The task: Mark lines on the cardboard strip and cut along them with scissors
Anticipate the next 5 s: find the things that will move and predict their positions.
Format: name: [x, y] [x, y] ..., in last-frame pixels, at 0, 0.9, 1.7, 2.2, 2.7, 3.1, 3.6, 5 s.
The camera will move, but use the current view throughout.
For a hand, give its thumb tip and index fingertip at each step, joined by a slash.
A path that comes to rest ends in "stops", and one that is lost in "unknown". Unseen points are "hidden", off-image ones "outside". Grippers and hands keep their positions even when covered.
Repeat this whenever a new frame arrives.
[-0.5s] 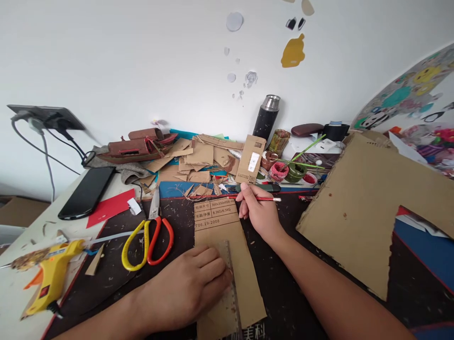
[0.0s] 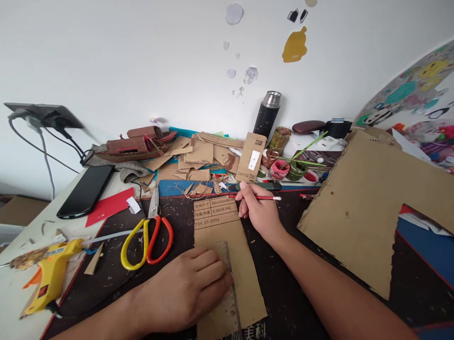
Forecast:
clear plastic ruler: [228, 289] [228, 304] [231, 310] [233, 308] [224, 306] [226, 303] [231, 292] [226, 237]
printed cardboard strip: [226, 263] [226, 263] [226, 263] [227, 262] [223, 259] [222, 257] [222, 253] [216, 231]
left hand: [214, 283]/[219, 279] [214, 274]/[213, 274] [213, 336]/[216, 286] outside/[226, 287] [182, 326]/[226, 287] [200, 295]/[221, 284] [213, 314]/[239, 285] [217, 290]/[220, 245]

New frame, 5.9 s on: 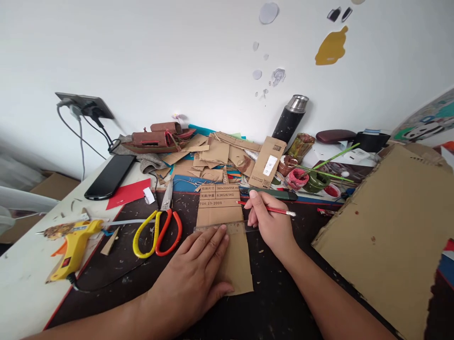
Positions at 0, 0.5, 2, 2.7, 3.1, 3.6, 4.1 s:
red pencil: [265, 208] [263, 209] [258, 215] [265, 204] stops
left hand: [220, 283]/[216, 237] [221, 282]/[216, 239] [218, 279]/[217, 232] [216, 276]/[217, 232] stops
right hand: [236, 189]/[231, 208] [233, 190]/[229, 211] [228, 196]/[225, 215] [238, 184]/[231, 201] [236, 184]/[229, 201] [235, 185]/[229, 201] [229, 189]/[228, 204]

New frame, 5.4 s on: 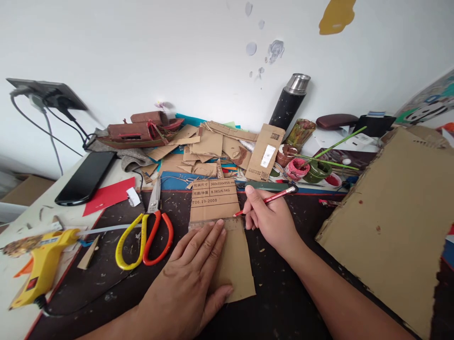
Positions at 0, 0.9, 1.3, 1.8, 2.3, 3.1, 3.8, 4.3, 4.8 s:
red pencil: [264, 201] [264, 202] [264, 202] [264, 202] [264, 202] [264, 202] [264, 202] [269, 201] [274, 200]
left hand: [216, 276]/[215, 231] [215, 275]/[214, 232] [215, 275]/[214, 232] [215, 276]/[214, 232] [215, 275]/[214, 232] [215, 276]/[214, 232] [215, 275]/[215, 232] [221, 293]/[215, 232] [218, 283]/[214, 228]
right hand: [231, 183]/[230, 211] [230, 183]/[231, 212] [231, 182]/[230, 210] [231, 182]/[230, 211] [230, 183]/[230, 211] [230, 183]/[230, 212] [232, 182]/[230, 210] [237, 181]/[232, 207] [241, 179]/[234, 204]

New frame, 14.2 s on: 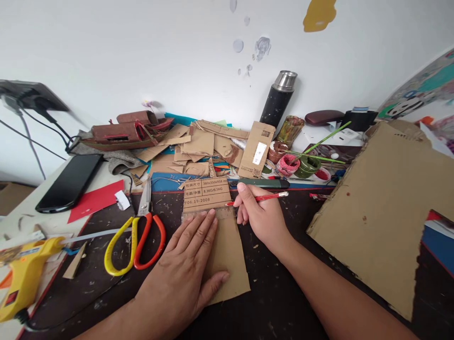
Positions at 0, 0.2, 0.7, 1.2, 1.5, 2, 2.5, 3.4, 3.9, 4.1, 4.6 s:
clear plastic ruler: [215, 214] [215, 214] [216, 214] [215, 226] [216, 218] [216, 226] stops
printed cardboard strip: [211, 236] [211, 236] [212, 236] [212, 235] [212, 224] stops
left hand: [213, 266]/[209, 217] [212, 265]/[209, 217] [213, 270]/[206, 220] [213, 288]/[214, 238] [208, 269]/[212, 228] [210, 274]/[206, 235] [211, 277]/[206, 232] [214, 278]/[206, 225] [213, 278]/[206, 226] [213, 278]/[204, 228] [211, 275]/[204, 229]

